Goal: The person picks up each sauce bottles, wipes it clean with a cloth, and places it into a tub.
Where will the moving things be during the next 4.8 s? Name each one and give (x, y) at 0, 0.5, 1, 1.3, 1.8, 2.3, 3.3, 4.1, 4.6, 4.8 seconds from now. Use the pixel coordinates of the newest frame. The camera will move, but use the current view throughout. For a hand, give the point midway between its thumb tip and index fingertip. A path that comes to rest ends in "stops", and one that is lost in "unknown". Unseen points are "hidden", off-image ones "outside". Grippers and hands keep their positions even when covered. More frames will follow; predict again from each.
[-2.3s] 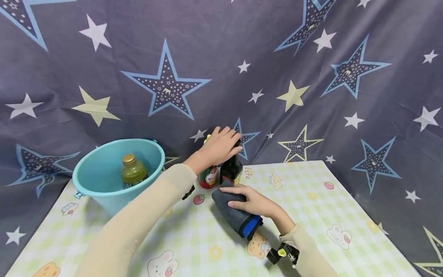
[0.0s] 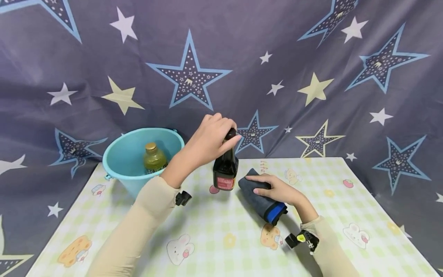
dark soy sauce bottle: (226, 165) (221, 177) stops
folded gray and blue cloth: (262, 198) (260, 196) (259, 195) (258, 195) (258, 194) (258, 191) (242, 166) (242, 171) (243, 179) (244, 179)
left hand: (232, 134) (226, 150) stops
right hand: (244, 183) (243, 181) (242, 180) (242, 180) (243, 179) (243, 174) (236, 150) (232, 156) (230, 162) (229, 165)

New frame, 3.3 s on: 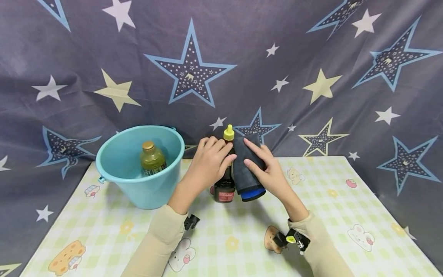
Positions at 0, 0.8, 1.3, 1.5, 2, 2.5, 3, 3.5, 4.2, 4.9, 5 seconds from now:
folded gray and blue cloth: (246, 168) (246, 173) (247, 181) (248, 180) (250, 184) (251, 184) (251, 192) (252, 193) (257, 178) (243, 170) (243, 170)
right hand: (239, 151) (235, 157) (232, 163) (232, 166) (232, 170) (233, 172) (233, 178) (233, 179) (242, 162) (237, 155) (236, 155)

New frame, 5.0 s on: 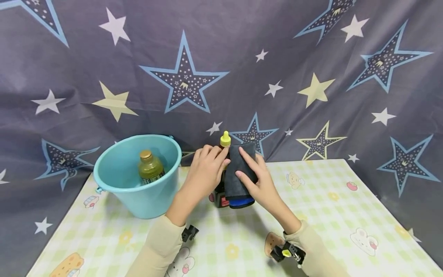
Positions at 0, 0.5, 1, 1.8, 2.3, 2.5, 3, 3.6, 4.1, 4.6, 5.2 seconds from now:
folded gray and blue cloth: (239, 175) (241, 178) (243, 185) (248, 191) (249, 193) (250, 194) (250, 195) (248, 201) (249, 200) (250, 195) (254, 177)
right hand: (233, 160) (231, 163) (229, 171) (231, 176) (232, 178) (232, 178) (233, 181) (231, 186) (232, 185) (235, 180) (243, 159)

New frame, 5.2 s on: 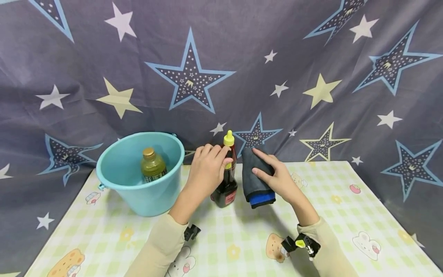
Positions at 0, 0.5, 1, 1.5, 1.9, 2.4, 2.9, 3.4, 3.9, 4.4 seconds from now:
folded gray and blue cloth: (258, 177) (248, 175) (239, 177) (241, 178) (242, 184) (246, 190) (247, 197) (248, 201) (249, 197) (251, 193)
right hand: (247, 159) (241, 159) (233, 163) (231, 166) (230, 171) (231, 177) (233, 183) (233, 187) (235, 183) (237, 177)

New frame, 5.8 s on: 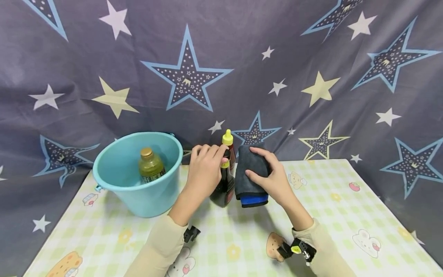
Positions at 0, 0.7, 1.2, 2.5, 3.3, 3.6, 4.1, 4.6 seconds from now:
folded gray and blue cloth: (251, 175) (248, 175) (240, 177) (239, 183) (237, 184) (239, 185) (241, 189) (241, 191)
right hand: (242, 160) (238, 160) (233, 162) (227, 170) (226, 171) (226, 172) (227, 176) (228, 177)

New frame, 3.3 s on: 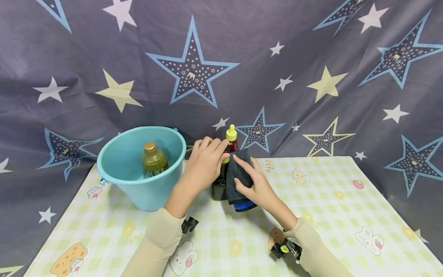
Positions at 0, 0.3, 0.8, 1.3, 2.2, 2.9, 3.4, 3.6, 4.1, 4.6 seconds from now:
folded gray and blue cloth: (241, 180) (242, 181) (244, 185) (245, 187) (245, 198) (252, 185) (250, 174) (244, 175) (241, 179) (242, 182)
right hand: (229, 167) (230, 168) (231, 172) (231, 173) (231, 182) (239, 169) (241, 157) (236, 160) (231, 165) (230, 167)

